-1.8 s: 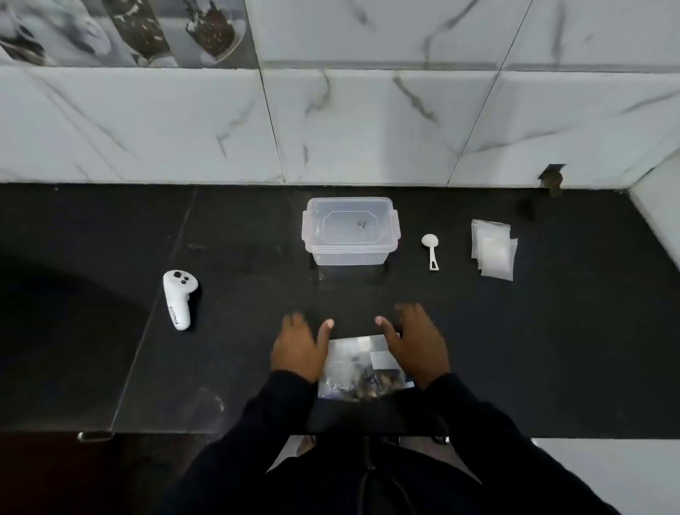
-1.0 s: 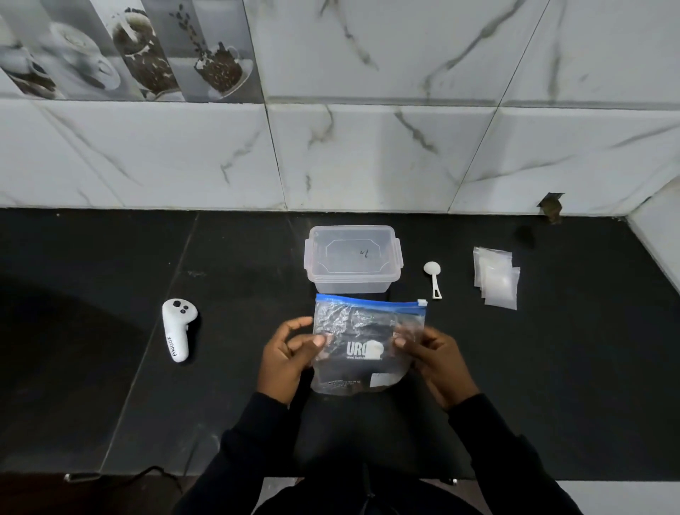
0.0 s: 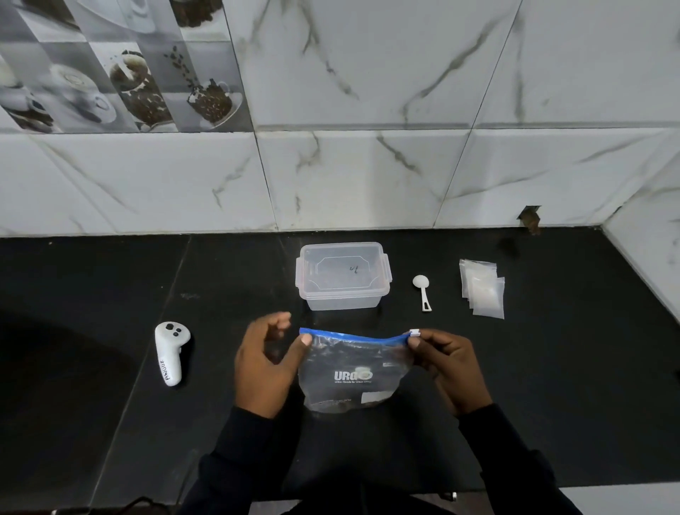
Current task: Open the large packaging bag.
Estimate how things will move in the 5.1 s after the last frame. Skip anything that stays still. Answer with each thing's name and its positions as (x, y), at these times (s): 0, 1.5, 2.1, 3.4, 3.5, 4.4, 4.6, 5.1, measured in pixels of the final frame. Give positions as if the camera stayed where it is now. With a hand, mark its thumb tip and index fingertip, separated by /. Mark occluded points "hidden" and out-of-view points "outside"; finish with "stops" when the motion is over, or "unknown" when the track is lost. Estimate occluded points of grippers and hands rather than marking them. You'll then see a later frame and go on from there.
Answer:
large clear bag with blue zipper: (354, 371) (357, 399) (359, 391) (358, 384) (352, 388) (347, 382) (347, 380) (355, 388)
left hand: (305, 337)/(295, 321) (386, 334)/(379, 336) (389, 345)/(386, 344) (322, 350)/(340, 346) (322, 352)/(341, 347) (326, 357)/(343, 356) (322, 360)/(339, 359) (339, 363)/(331, 368)
right hand: (412, 341)/(404, 336) (390, 338)/(388, 343) (412, 342)/(412, 344) (389, 354)/(379, 337) (374, 362)/(363, 349) (351, 355)/(348, 355) (356, 358)/(347, 361) (348, 360)/(359, 378)

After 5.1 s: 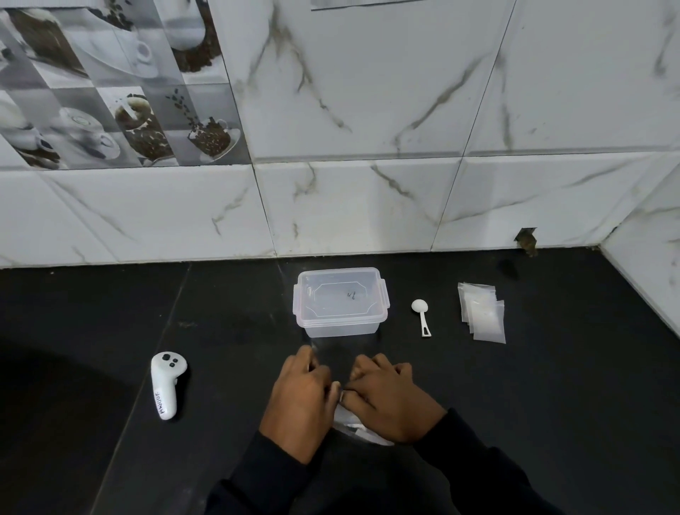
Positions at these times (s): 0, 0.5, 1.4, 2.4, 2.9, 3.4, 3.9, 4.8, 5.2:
large clear bag with blue zipper: (351, 423) (350, 410) (348, 401) (359, 397) (353, 408) (355, 415) (359, 412) (358, 397) (347, 405)
left hand: (335, 395)/(327, 402) (312, 417)/(323, 413) (316, 392)/(314, 374) (331, 392)/(349, 388) (343, 419)/(350, 398) (327, 403)/(334, 405) (324, 401)/(344, 399) (349, 404)/(359, 365) (314, 393)/(338, 378)
right hand: (344, 392)/(357, 410) (358, 382)/(358, 388) (369, 400)/(365, 369) (376, 388)/(363, 379) (377, 411)/(355, 390) (375, 390)/(361, 383) (378, 409)/(361, 405) (370, 402)/(362, 374) (345, 430)/(355, 402)

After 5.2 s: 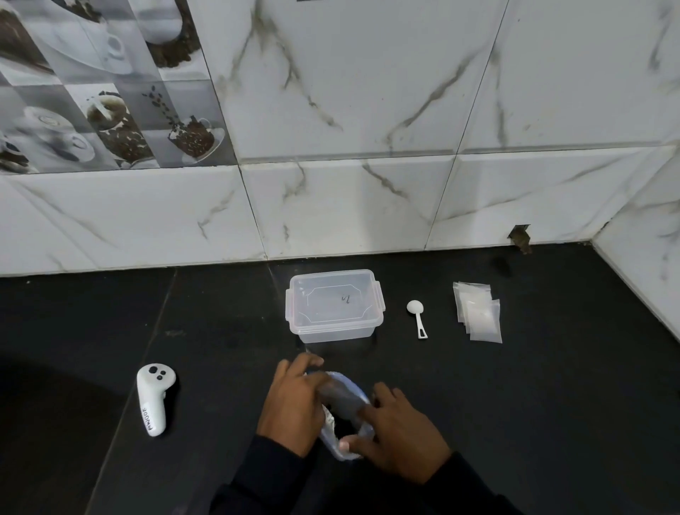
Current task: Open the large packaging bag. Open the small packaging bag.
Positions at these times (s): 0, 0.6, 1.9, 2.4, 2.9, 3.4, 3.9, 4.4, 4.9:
large clear bag with blue zipper: (344, 414) (357, 405) hidden hidden (364, 419) stops
small clear zip pouch: (484, 321) (484, 321) (491, 318) (483, 316) (458, 320) (417, 324) (385, 343) (359, 333) (288, 387)
left hand: (310, 405)/(335, 389) (346, 429)/(355, 401) (479, 309)/(467, 306) (461, 312)/(460, 304) (440, 297)/(446, 297) (394, 316)/(411, 313) (369, 343)/(384, 333) (366, 356)/(364, 328) (314, 422)/(306, 371)
right hand: (343, 444)/(353, 413) (340, 450)/(353, 425) (490, 312)/(491, 312) (482, 325)/(483, 326) (457, 312)/(456, 323) (424, 308)/(428, 318) (391, 338)/(396, 343) (367, 331)/(373, 342) (411, 321)/(424, 315)

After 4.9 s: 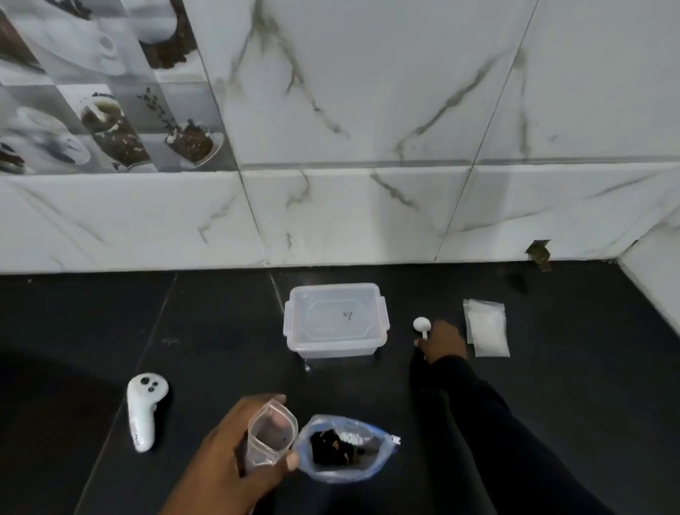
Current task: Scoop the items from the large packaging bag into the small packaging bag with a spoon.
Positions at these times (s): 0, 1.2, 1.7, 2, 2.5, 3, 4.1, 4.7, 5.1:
large clear bag with blue zipper: (343, 448) (343, 448) (343, 448) (335, 426) (355, 465) stops
white plastic spoon: (423, 330) hidden hidden hidden (374, 430) (360, 443) (344, 428) (395, 399) (368, 445)
small clear zip pouch: (269, 437) (302, 477) (352, 443) (420, 445) (334, 432) (310, 449) (331, 424) (292, 450) (339, 445)
left hand: (301, 469)/(295, 408) (318, 485)/(310, 482) (345, 451)/(339, 450) (406, 449)/(402, 440) (334, 443)/(325, 448) (345, 485)/(312, 451) (362, 443)/(345, 412) (323, 469)/(317, 437) (363, 464)/(357, 451)
right hand: (417, 341)/(432, 335) (348, 440)/(351, 430) (369, 443)/(374, 433) unknown

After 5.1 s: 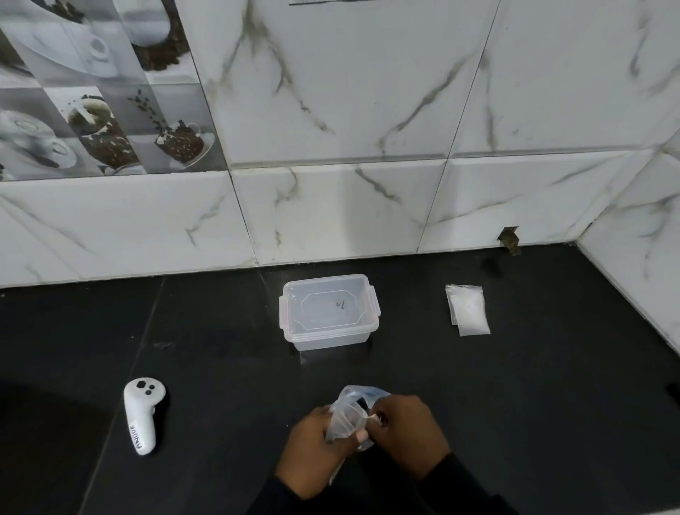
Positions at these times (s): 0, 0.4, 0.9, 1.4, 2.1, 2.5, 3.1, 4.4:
large clear bag with blue zipper: (364, 401) (340, 394) (362, 397) stops
white plastic spoon: (371, 417) (370, 410) (369, 402) (368, 400) (389, 404) (358, 388) (338, 412) hidden
small clear zip pouch: (345, 419) (383, 411) (329, 419) (313, 421) (319, 420) (322, 423) (308, 427) (303, 410)
left hand: (369, 433)/(362, 423) (377, 422)/(379, 414) (349, 437)/(341, 422) (342, 424)/(338, 416) (348, 424)/(340, 419) (356, 427)/(347, 417) (349, 432)/(339, 398) (350, 429)/(319, 403)

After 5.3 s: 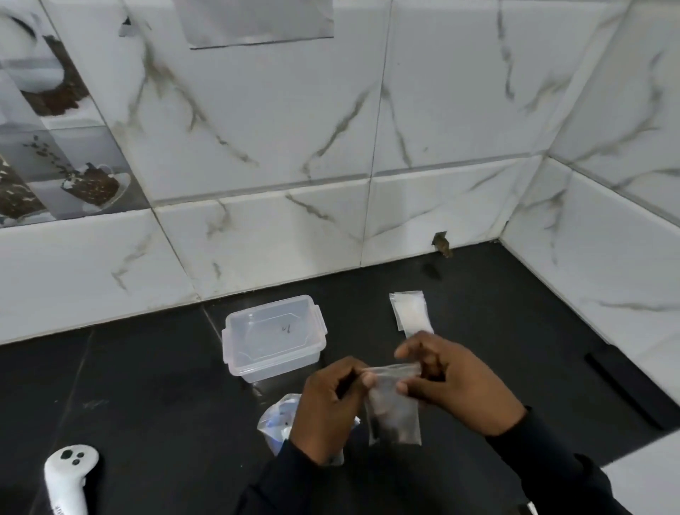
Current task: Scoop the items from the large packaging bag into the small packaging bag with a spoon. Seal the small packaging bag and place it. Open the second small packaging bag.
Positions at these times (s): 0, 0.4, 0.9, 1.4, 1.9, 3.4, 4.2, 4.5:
large clear bag with blue zipper: (283, 424) (283, 424) (283, 424) (283, 424) (283, 424) (299, 425) (287, 445) (295, 445)
white plastic spoon: hidden (297, 430) (297, 430) hidden hidden (313, 396) (311, 425) (307, 429)
small clear zip pouch: (393, 404) (453, 389) (459, 371) (456, 377) stops
small clear zip pouch: (412, 313) (412, 313) (412, 313) (409, 312) (391, 329) (292, 467) (290, 509) (298, 494)
left hand: (372, 373)/(376, 384) (437, 375)/(434, 376) (416, 354)/(408, 358) (405, 316)/(398, 314) (384, 319)/(376, 318) (274, 461)/(298, 448) (275, 505)/(290, 504) (270, 505)/(284, 494)
right hand: (398, 386)/(398, 368) (460, 376)/(454, 385) (458, 344)/(475, 350) (409, 313)/(420, 315) (394, 332)/(399, 335) (303, 395)/(303, 391) (312, 418)/(312, 416) (309, 427)/(307, 429)

